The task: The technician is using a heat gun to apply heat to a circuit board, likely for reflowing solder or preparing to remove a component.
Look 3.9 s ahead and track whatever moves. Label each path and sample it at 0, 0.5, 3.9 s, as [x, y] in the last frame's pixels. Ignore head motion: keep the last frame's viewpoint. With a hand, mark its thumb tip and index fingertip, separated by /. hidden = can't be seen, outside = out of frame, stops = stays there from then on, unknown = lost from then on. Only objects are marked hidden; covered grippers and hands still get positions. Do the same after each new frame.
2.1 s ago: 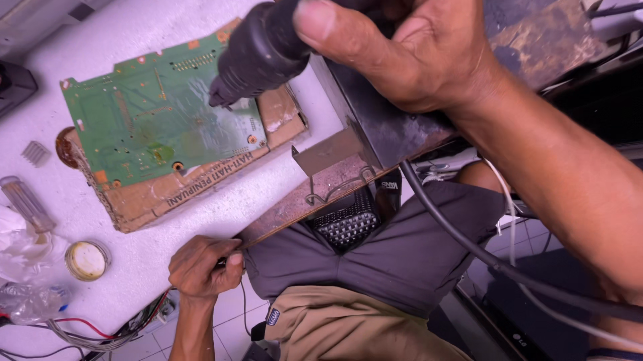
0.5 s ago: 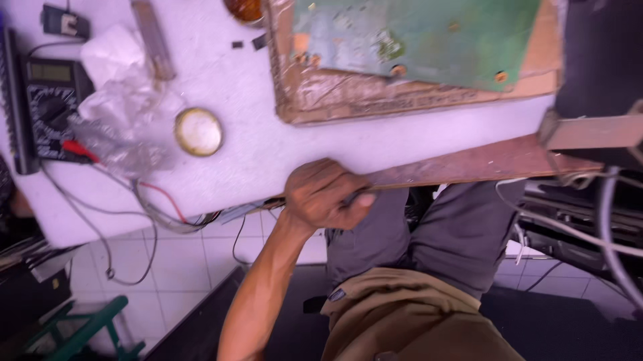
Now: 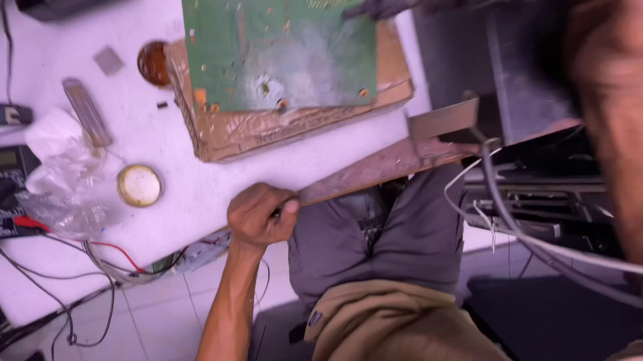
black heat gun with hose: [492, 3] outside hidden
left hand: [292, 202]/[293, 202] [303, 196]/[295, 201] [308, 197]/[300, 200]
right hand: outside/[572, 43] outside unknown

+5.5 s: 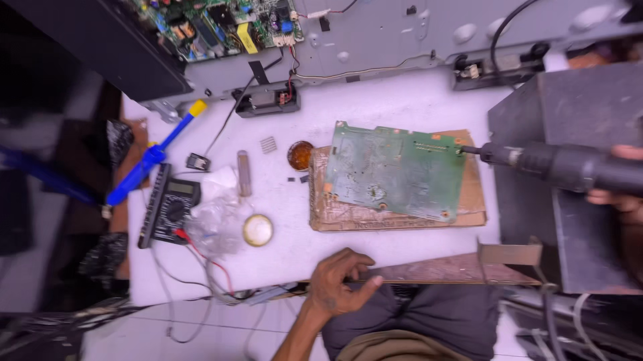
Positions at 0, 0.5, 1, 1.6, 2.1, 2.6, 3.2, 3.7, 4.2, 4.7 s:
black heat gun with hose: [593, 168] [563, 161] [492, 142] [504, 148] [505, 115] [466, 116] [502, 97] [527, 84] [500, 82] [519, 89]
left hand: [379, 276]/[372, 263] [373, 277]/[365, 268] [372, 278]/[365, 270] [377, 269]/[369, 268] [377, 268]/[372, 265] [458, 338]/[454, 313] outside outside unknown

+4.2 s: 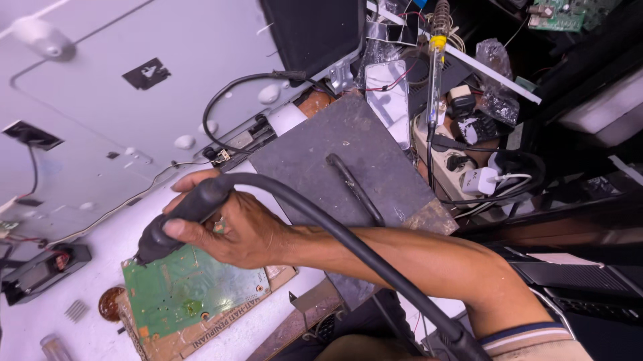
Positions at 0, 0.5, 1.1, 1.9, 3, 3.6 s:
black heat gun with hose: [185, 215] [187, 228] [213, 234] [242, 227] [249, 261] [259, 257]
right hand: [173, 225]/[177, 187] [185, 230]/[172, 218] [221, 240]/[228, 188] [259, 237]/[267, 175] [253, 272]/[234, 237] [265, 268]/[262, 214]

